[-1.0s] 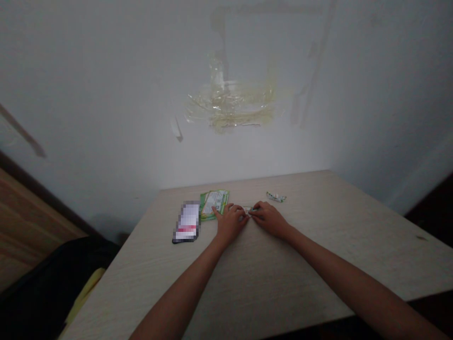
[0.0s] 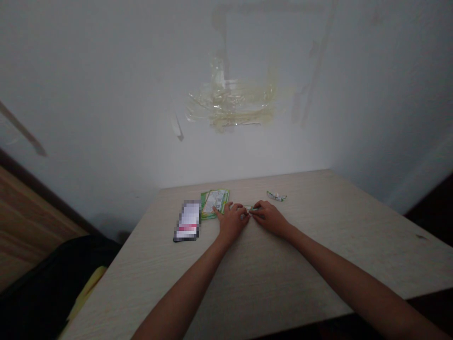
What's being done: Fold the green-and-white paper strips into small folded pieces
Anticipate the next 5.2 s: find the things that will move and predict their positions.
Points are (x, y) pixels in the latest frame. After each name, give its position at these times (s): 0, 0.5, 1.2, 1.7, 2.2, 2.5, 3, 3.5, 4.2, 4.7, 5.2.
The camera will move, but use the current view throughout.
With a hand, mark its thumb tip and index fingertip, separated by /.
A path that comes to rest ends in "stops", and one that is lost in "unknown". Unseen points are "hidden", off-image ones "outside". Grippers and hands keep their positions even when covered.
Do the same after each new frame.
right hand: (254, 216)/(249, 213) (254, 216)/(249, 213) (255, 216)/(248, 212) (256, 216)/(251, 214) (256, 217)/(252, 217) (255, 218)/(252, 219) (254, 219)/(252, 221) (253, 222)/(249, 223) (255, 216)/(252, 216) stops

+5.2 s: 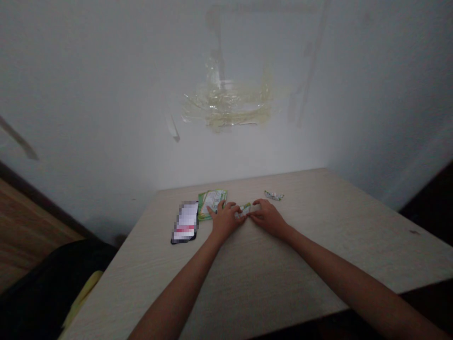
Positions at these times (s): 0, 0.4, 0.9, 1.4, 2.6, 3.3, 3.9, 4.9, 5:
right hand: (252, 217)/(249, 216) (251, 215)/(249, 214) (253, 210)/(251, 208) (254, 208)/(251, 205) (254, 215)/(251, 214) (254, 206)/(251, 204) (255, 206)/(251, 202) (255, 214)/(252, 217) (255, 216)/(252, 218)

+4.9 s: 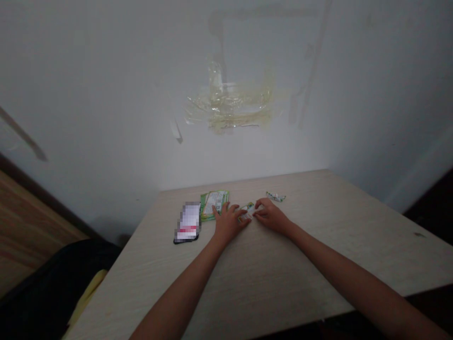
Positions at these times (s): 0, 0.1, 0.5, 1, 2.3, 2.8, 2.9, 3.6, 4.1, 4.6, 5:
right hand: (256, 215)/(254, 218) (257, 217)/(253, 219) (257, 220)/(254, 223) (258, 214)/(255, 215) (257, 207)/(255, 206) (258, 208)/(255, 206) (258, 209)/(254, 207) (257, 216)/(251, 214) (256, 219)/(252, 216) stops

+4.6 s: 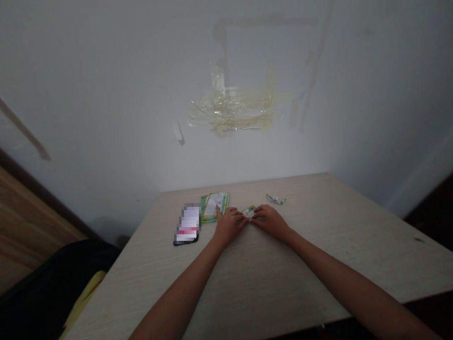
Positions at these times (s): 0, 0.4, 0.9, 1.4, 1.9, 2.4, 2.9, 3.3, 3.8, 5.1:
left hand: (248, 220)/(247, 221) (245, 220)/(246, 211) (246, 221)/(249, 214) (246, 221)/(249, 214) (247, 222)/(249, 214) (247, 221)/(249, 213) (246, 221)/(249, 214) (246, 221)/(248, 213) (246, 223)/(249, 220) (246, 227)/(250, 222)

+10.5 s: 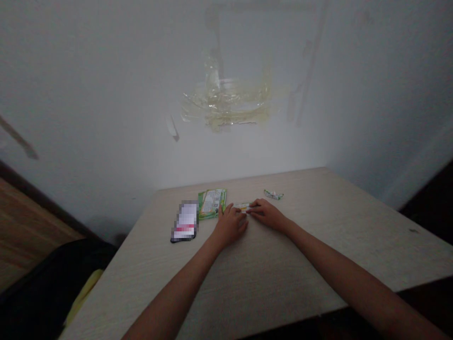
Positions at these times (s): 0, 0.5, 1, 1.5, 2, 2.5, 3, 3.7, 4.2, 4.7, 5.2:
left hand: (247, 223)/(247, 217) (245, 225)/(249, 219) (245, 224)/(249, 219) (242, 220)/(245, 215) (242, 217)/(245, 214) (236, 213)/(236, 209) (239, 216)/(237, 210) (242, 218)/(241, 214) (247, 221)/(248, 217) (238, 212)/(238, 210) (240, 215)/(239, 213)

